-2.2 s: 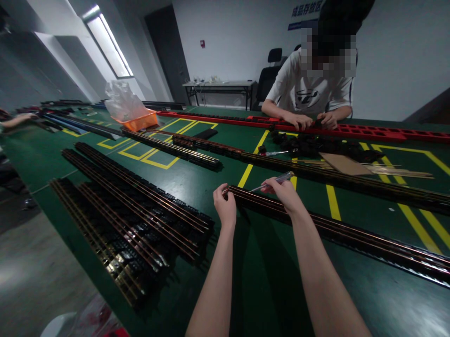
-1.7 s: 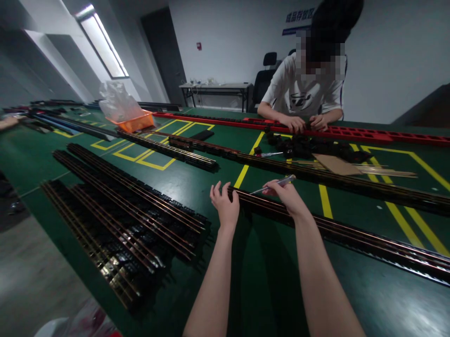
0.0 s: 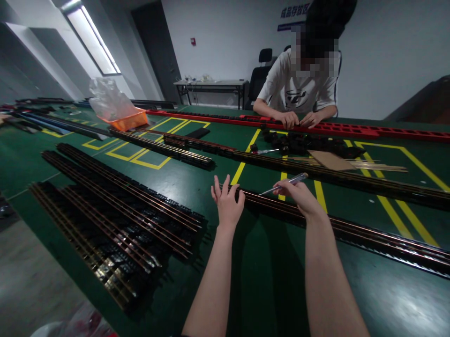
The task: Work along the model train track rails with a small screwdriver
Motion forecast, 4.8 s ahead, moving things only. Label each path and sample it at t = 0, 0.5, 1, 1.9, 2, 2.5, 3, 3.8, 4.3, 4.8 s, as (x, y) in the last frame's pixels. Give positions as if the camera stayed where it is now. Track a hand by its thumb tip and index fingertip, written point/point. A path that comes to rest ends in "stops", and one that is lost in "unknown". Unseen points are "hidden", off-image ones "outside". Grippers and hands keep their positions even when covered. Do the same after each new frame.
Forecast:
small silver screwdriver: (285, 184) (293, 186) (296, 187) (294, 187) (297, 187) (306, 193) (312, 194) (316, 195) stops
long black model train track with copper rails: (398, 246) (400, 248) (399, 248) (441, 260) (443, 262) outside outside outside outside outside
left hand: (240, 192)/(242, 187) (245, 193)/(248, 188) (245, 193)/(247, 188) (258, 196)/(259, 192) (257, 196)/(258, 193) (259, 197)/(259, 193) (258, 196)/(259, 194) (258, 197)/(259, 193) (271, 210)/(270, 197) (266, 207)/(272, 197)
right hand: (276, 182)/(274, 186) (283, 184)/(282, 188) (287, 185)/(285, 189) (286, 186)/(285, 190) (287, 186)/(285, 191) (294, 192)/(292, 196) (299, 193)/(299, 196) (304, 192)/(305, 197) stops

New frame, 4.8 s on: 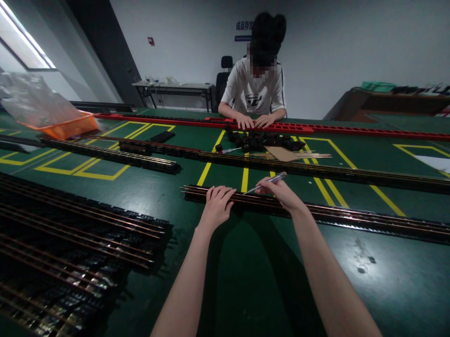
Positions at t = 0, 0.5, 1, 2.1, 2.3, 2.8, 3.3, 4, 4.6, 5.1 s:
long black model train track with copper rails: (370, 222) (361, 220) (353, 218) (355, 220) (351, 219) (343, 218) (341, 217) (341, 216) (331, 215) (329, 214)
left hand: (230, 201)/(235, 191) (224, 198)/(232, 187) (217, 198)/(226, 187) (230, 199)/(230, 189) (228, 198)/(229, 188) (222, 198)/(230, 188) (225, 200)/(231, 189) (231, 199)/(230, 190) (224, 198)/(230, 188) (221, 199)/(231, 188)

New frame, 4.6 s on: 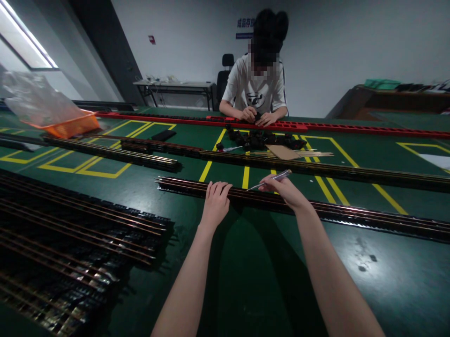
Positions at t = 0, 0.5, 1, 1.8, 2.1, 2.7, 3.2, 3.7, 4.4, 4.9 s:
long black model train track with copper rails: (333, 213) (330, 212) (329, 212) (327, 212) (325, 212) (321, 211) (316, 211) stops
left hand: (225, 196)/(231, 186) (222, 197)/(232, 186) (223, 197)/(233, 187) (233, 198)/(232, 188) (232, 198)/(230, 188) (227, 196)/(230, 186) (225, 196)/(230, 186) (225, 196)/(229, 186) (232, 197)/(230, 186) (232, 197)/(230, 187)

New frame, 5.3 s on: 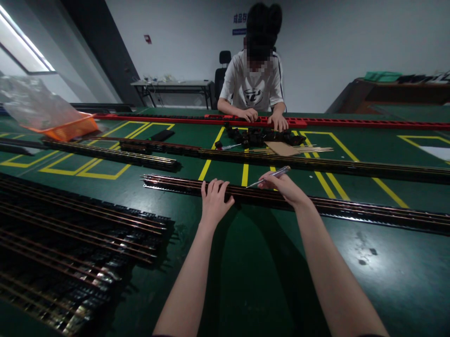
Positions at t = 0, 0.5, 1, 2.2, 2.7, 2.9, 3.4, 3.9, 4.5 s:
long black model train track with copper rails: (310, 206) (304, 204) (302, 204) (300, 204) (295, 202) (293, 202) (289, 201) stops

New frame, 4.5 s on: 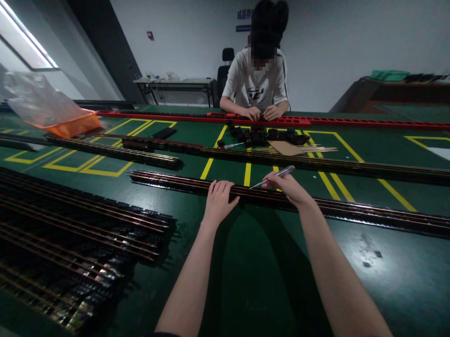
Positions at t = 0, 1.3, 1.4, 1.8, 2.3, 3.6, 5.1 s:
long black model train track with copper rails: (291, 201) (284, 201) (283, 200) (283, 200) (283, 200) (274, 199) (273, 199)
left hand: (237, 196)/(234, 186) (228, 193)/(236, 186) (228, 193)/(236, 186) (237, 196)/(236, 185) (240, 196)/(235, 185) (228, 194)/(235, 185) (239, 197)/(235, 185)

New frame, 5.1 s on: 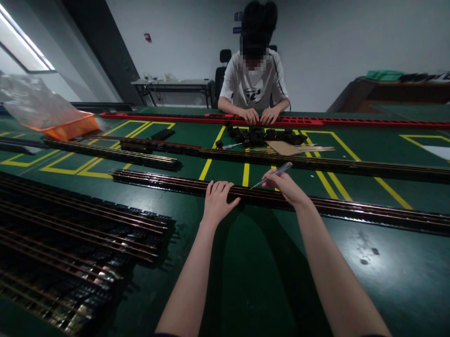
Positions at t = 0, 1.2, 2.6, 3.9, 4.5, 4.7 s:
long black model train track with copper rails: (271, 198) (265, 197) (260, 197) (254, 196) (249, 195) (247, 194)
left hand: (238, 197)/(233, 185) (230, 194)/(234, 184) (224, 194)/(234, 185) (236, 195)/(234, 185) (232, 193)/(233, 183) (230, 193)/(232, 183)

